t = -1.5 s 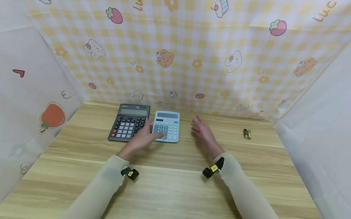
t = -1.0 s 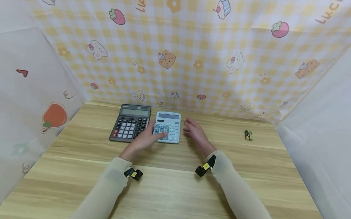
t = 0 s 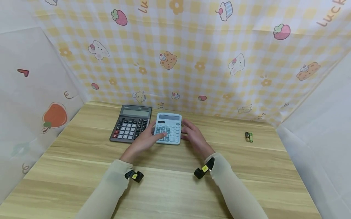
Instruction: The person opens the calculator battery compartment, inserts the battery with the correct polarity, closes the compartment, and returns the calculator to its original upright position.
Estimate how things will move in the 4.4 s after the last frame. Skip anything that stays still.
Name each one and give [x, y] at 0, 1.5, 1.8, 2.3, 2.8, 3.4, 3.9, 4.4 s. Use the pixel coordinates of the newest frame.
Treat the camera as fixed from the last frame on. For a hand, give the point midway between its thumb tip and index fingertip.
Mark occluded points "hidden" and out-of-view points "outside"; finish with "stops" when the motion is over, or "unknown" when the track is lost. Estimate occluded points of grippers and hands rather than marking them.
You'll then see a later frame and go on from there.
light blue calculator: [168, 128] [178, 139] [180, 142] [183, 146] [185, 146] [185, 145] stops
left hand: [159, 126] [168, 141] [171, 144] [174, 148] [173, 147] [171, 149] stops
right hand: [181, 124] [193, 133] [195, 135] [198, 138] [199, 137] stops

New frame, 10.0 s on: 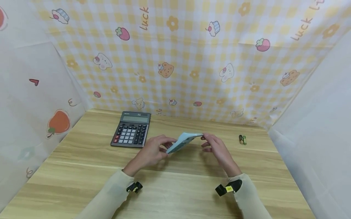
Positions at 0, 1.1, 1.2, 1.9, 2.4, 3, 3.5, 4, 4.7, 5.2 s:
light blue calculator: [183, 141] [185, 142] [185, 142] [186, 146] [185, 149] [185, 152] [185, 154] stops
light blue battery cover: hidden hidden hidden hidden [192, 143] [193, 147] [192, 150] stops
left hand: [170, 150] [172, 152] [172, 152] [173, 156] stops
right hand: [202, 136] [202, 138] [202, 139] [200, 140] [199, 143] [196, 147] [197, 148] stops

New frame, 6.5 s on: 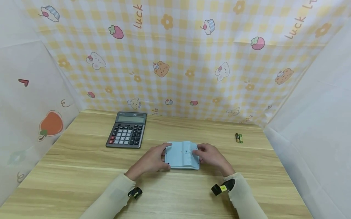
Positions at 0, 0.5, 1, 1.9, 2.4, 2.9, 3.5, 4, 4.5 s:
right hand: [193, 150] [194, 150] [190, 147] [183, 154] [183, 153] [183, 153] [185, 151] [187, 155] [187, 156]

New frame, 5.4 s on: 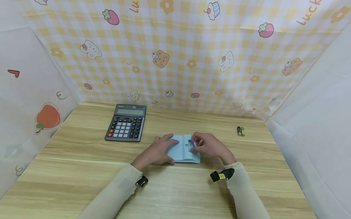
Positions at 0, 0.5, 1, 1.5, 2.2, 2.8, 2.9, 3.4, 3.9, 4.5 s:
light blue battery cover: [194, 144] [203, 143] [216, 144] [223, 145] [226, 146] stops
right hand: [190, 148] [197, 145] [208, 142] [219, 140] [225, 143] [225, 143] [225, 143] [224, 143] [228, 142] [237, 139]

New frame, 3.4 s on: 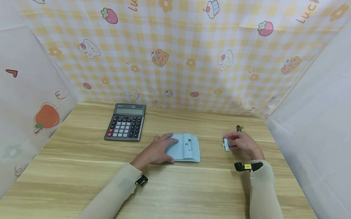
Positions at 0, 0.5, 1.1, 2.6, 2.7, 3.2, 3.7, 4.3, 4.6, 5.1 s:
right hand: [224, 142] [227, 141] [237, 138] [243, 129] stops

